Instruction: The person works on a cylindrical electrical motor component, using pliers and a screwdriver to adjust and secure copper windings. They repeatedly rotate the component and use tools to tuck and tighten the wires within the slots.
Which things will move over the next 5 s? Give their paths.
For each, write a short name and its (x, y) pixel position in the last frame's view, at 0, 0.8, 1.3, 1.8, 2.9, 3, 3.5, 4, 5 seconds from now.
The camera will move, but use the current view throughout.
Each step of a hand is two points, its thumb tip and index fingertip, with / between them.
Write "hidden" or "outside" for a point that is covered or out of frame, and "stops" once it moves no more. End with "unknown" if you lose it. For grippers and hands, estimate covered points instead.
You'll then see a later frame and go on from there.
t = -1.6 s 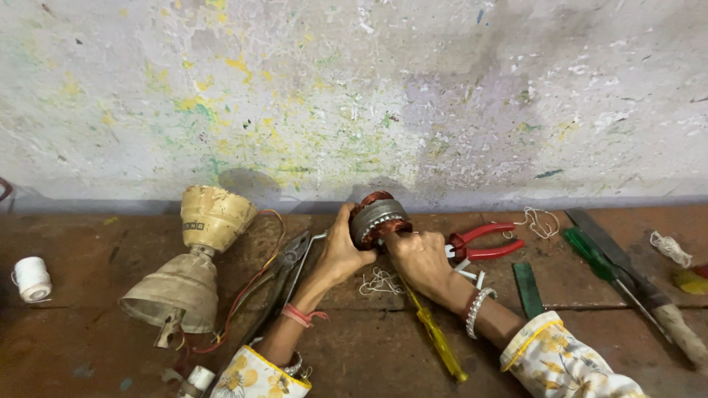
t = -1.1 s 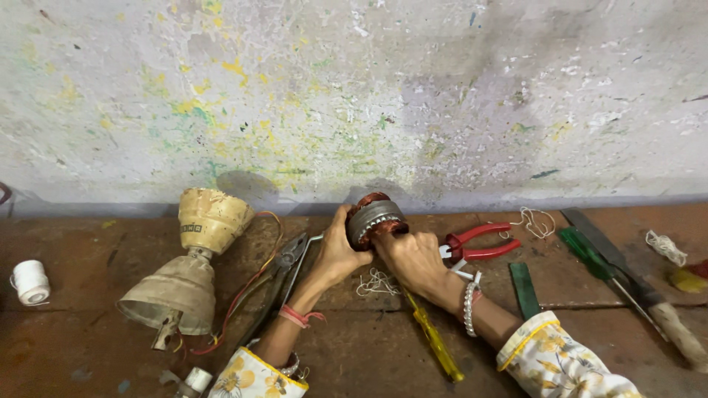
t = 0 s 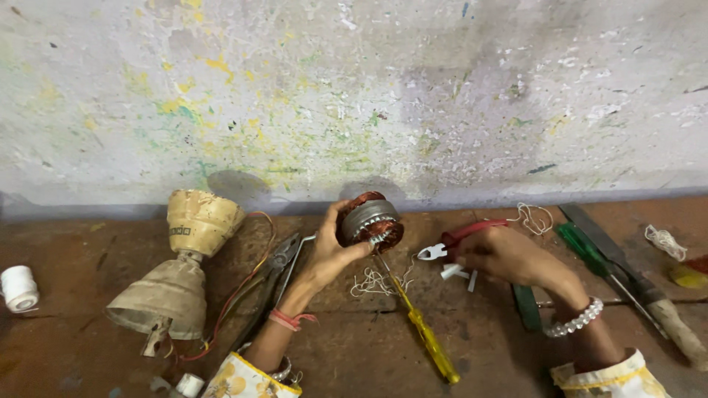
copper-wound motor stator: (372, 222) (374, 223) (368, 227) (361, 234) (372, 231) (373, 231) (372, 228) (387, 228) (378, 229)
yellow-handled screwdriver: (417, 318) (417, 318) (433, 323) (431, 329) (434, 328) (435, 327) (438, 321) (442, 318) (445, 320)
left hand: (370, 247)/(352, 201) (368, 243)/(356, 207) (336, 223)/(334, 190) (337, 226)/(334, 204) (355, 217)/(353, 204) (357, 216)/(354, 205) (375, 266)/(354, 202) (375, 260)/(359, 211) (376, 262)/(363, 214)
right hand: (461, 262)/(453, 255) (393, 278)/(409, 262) (401, 290)/(410, 280) (405, 299)/(404, 290) (404, 293)/(408, 282) (403, 291)/(407, 281) (412, 285)/(402, 263) (404, 282)/(395, 263) (405, 281)/(400, 267)

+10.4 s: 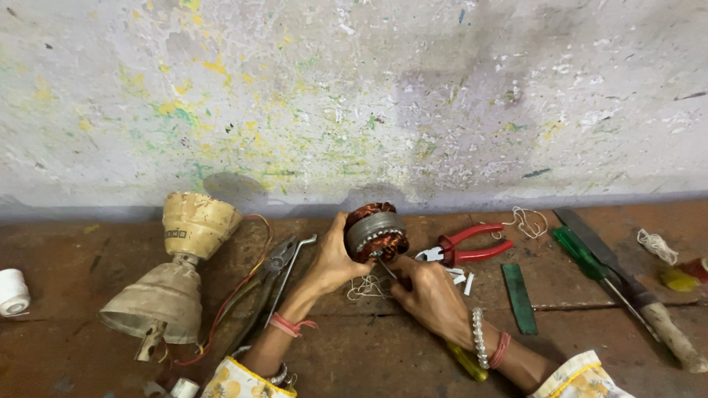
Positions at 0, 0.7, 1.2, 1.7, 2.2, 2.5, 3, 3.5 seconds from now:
small white insulation strip: hidden hidden hidden hidden hidden hidden (403, 262) (459, 264)
right hand: (400, 285)/(391, 265) (396, 286)/(391, 264) (401, 280)/(393, 265) (395, 273)/(392, 261) (395, 259)/(387, 247) (392, 260)/(391, 257) (421, 267)/(419, 262) (467, 250)/(457, 242)

